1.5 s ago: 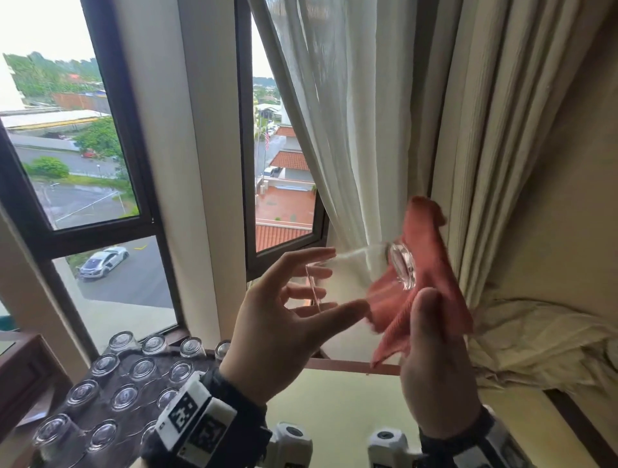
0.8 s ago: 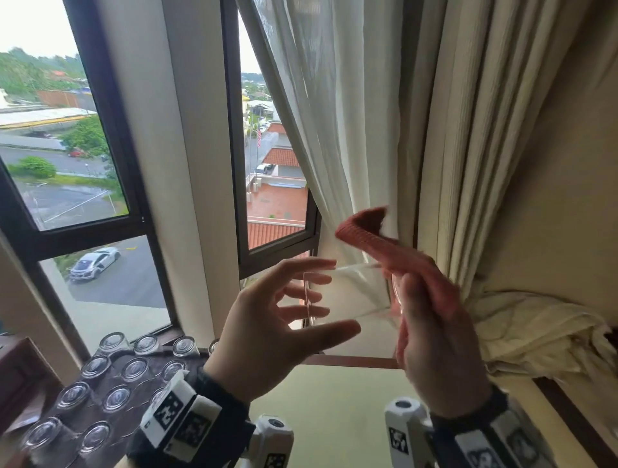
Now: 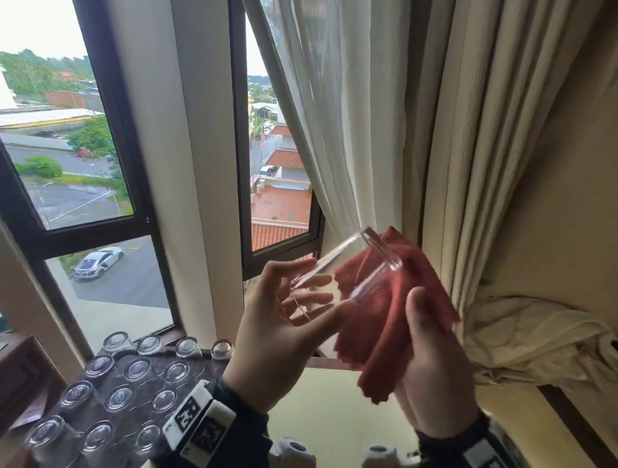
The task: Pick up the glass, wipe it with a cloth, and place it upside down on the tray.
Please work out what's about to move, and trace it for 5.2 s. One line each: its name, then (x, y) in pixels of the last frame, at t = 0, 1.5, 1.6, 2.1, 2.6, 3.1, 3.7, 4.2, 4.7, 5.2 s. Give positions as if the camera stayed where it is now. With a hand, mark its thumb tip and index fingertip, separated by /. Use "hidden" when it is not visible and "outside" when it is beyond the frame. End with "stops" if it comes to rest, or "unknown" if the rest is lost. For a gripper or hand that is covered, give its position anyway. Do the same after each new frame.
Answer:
red cloth: (391, 309) (347, 295) (351, 295) (352, 286) (344, 293) (374, 329) (365, 327) (356, 314) (357, 312) (372, 323)
clear drinking glass: (343, 275) (355, 285) (357, 288) (358, 285) (349, 286) (360, 292) (369, 313) (361, 308) (360, 306) (358, 297)
left hand: (352, 317)/(317, 273) (365, 316)/(361, 306) (364, 321)/(360, 309) (384, 303)/(370, 311) (377, 302)/(373, 320) (372, 319)/(374, 301) (367, 300)/(370, 304) (368, 289)/(364, 303) (366, 289)/(366, 305) (333, 291)/(355, 300)
right hand: (412, 303)/(369, 311) (326, 337)/(323, 300) (310, 340)/(323, 283) (346, 344)/(335, 350) (345, 343)/(337, 337) (395, 304)/(357, 302) (337, 348)/(341, 326) (335, 363)/(335, 357) (343, 357)/(337, 359) (375, 305)/(356, 322)

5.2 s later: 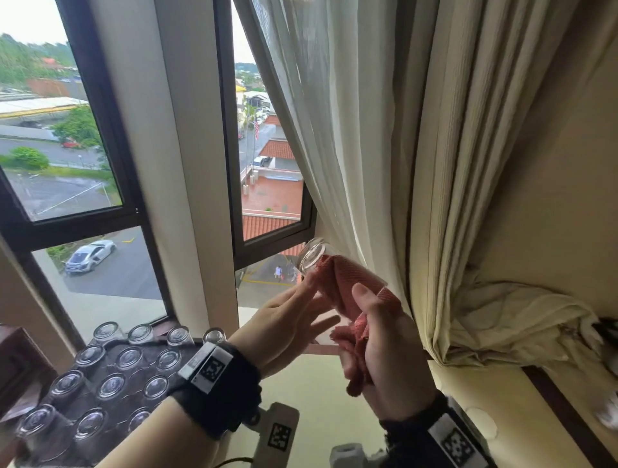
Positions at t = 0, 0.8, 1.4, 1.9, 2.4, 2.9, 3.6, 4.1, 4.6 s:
red cloth: (355, 304) (312, 335) (227, 326) (162, 336) (225, 383) (248, 400) (288, 426) (321, 421) (433, 423)
clear drinking glass: (343, 280) (318, 303) (252, 295) (219, 307) (195, 333) (211, 387) (213, 374) stops
left hand: (319, 275)/(341, 284) (311, 295)/(334, 280) (212, 289)/(251, 286) (163, 301)/(205, 303) (167, 338)/(174, 322) (217, 385)/(199, 377) (221, 372)/(201, 361) (226, 367)/(194, 358) (389, 397)/(366, 364)
right hand: (359, 286)/(340, 304) (275, 362)/(279, 335) (188, 359)/(188, 335) (117, 372)/(127, 337) (209, 399)/(213, 371) (254, 427)/(235, 407) (297, 431)/(278, 410) (332, 434)/(313, 403) (433, 432)/(426, 408)

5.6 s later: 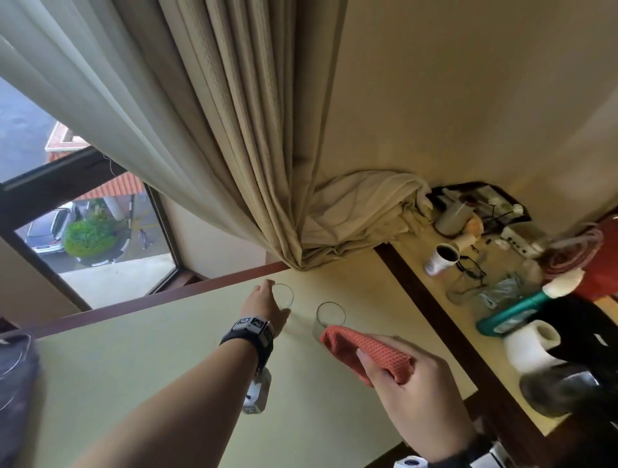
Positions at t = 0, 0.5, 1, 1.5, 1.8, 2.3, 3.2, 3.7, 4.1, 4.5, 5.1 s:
red cloth: (367, 352) (284, 368) (46, 328) outside hidden hidden outside outside outside hidden outside
clear drinking glass: (280, 300) (223, 357) outside outside outside outside outside outside outside outside outside
left hand: (286, 307)/(270, 282) (209, 344)/(202, 337) outside outside outside outside unknown
right hand: (359, 367)/(357, 340) (276, 376)/(273, 359) (25, 321)/(46, 275) outside unknown

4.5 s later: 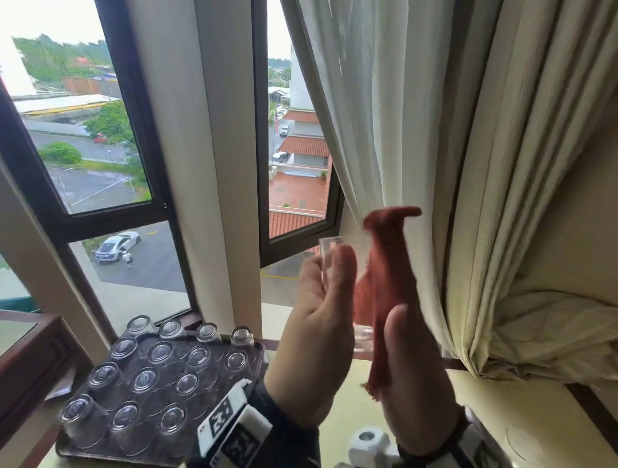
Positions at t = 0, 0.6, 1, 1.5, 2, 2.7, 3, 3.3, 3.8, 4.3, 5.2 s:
red cloth: (386, 285) (377, 281) (386, 266) (393, 276) (390, 277) (394, 267) (376, 297) (382, 269) (411, 251) (417, 258) (397, 325)
clear drinking glass: (348, 294) (342, 285) (351, 298) (361, 300) (364, 295) (358, 291) (345, 271) (349, 283) (368, 293) (372, 296) (354, 263)
left hand: (343, 246)/(359, 261) (334, 242)/(360, 260) (348, 260)/(359, 265) (353, 266)/(368, 270) (395, 275)/(360, 272) (350, 248)/(361, 247) (334, 245)/(354, 248) (333, 234)/(359, 243) (361, 260)/(376, 268) (362, 264)/(370, 250) (404, 240)/(358, 236)
right hand: (400, 331)/(346, 288) (378, 317)/(342, 284) (388, 295)/(344, 267) (406, 303)/(344, 264) (388, 291)/(348, 282) (368, 297)/(353, 246) (392, 333)/(341, 291) (387, 308)/(359, 250) (405, 292)/(361, 243) (411, 298)/(354, 260) (424, 400)/(363, 396)

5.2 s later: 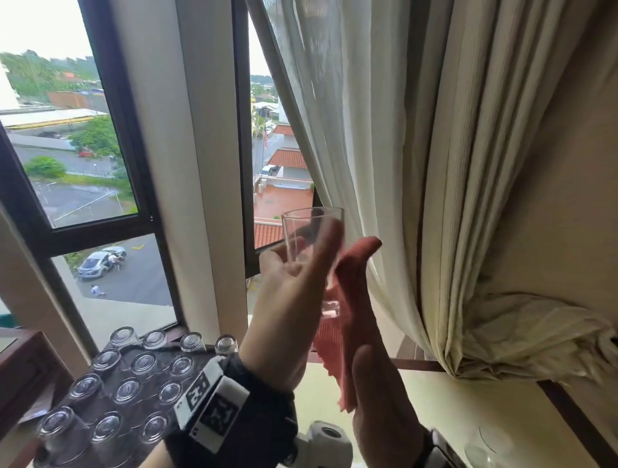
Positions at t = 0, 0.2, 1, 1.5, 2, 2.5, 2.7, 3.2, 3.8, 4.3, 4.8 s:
red cloth: (350, 314) (385, 268) (333, 293) (341, 282) (366, 252) (361, 251) (322, 288) (335, 283) (353, 312) (362, 280) (377, 293)
clear drinking glass: (316, 262) (355, 304) (303, 263) (307, 269) (330, 290) (328, 297) (300, 270) (304, 273) (322, 280) (332, 308) (341, 314)
left hand: (351, 240)/(323, 240) (386, 288)/(353, 277) (288, 235)/(317, 245) (294, 232)/(312, 236) (319, 251)/(341, 258) (327, 267)/(350, 270) (282, 241)/(314, 250) (304, 234)/(332, 249) (332, 313)/(298, 262) (317, 347)/(296, 279) (333, 356)/(312, 285)
right hand: (365, 372)/(322, 378) (368, 306)/(353, 273) (347, 348)/(309, 299) (342, 326)/(317, 279) (372, 293)/(325, 241) (353, 274)/(312, 263) (323, 334)/(308, 279) (337, 322)/(307, 270) (400, 291)/(358, 272) (410, 268)/(354, 283) (417, 278)/(363, 267)

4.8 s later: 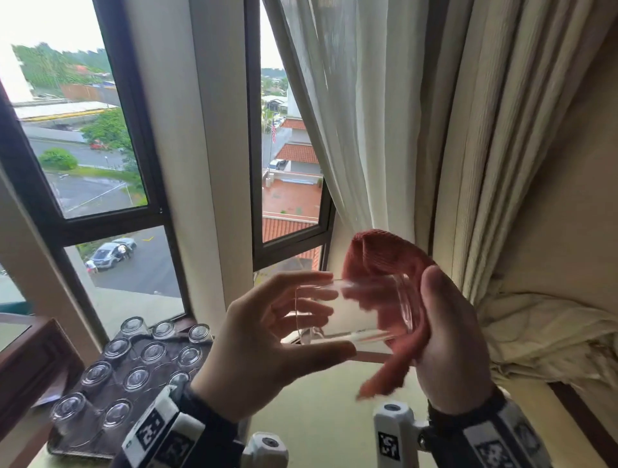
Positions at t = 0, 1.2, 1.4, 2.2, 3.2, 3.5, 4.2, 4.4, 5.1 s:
red cloth: (391, 290) (378, 305) (385, 287) (367, 280) (370, 307) (386, 328) (401, 362) (403, 345) (376, 369)
clear drinking glass: (353, 310) (349, 303) (353, 297) (370, 264) (379, 279) (391, 288) (383, 292) (390, 291) (375, 322)
left hand: (345, 352)/(324, 280) (347, 349)/(323, 294) (370, 336)/(333, 299) (378, 285)/(371, 260) (406, 291)/(390, 298) (402, 301)/(389, 307) (397, 324)/(395, 305) (374, 311)/(380, 284) (381, 324)/(377, 315)
right hand: (435, 275)/(376, 263) (414, 276)/(364, 271) (413, 285)/(378, 262) (336, 312)/(341, 284) (357, 335)/(349, 336) (352, 357)/(340, 337) (436, 301)/(366, 293) (412, 310)/(388, 318) (325, 391)/(329, 356)

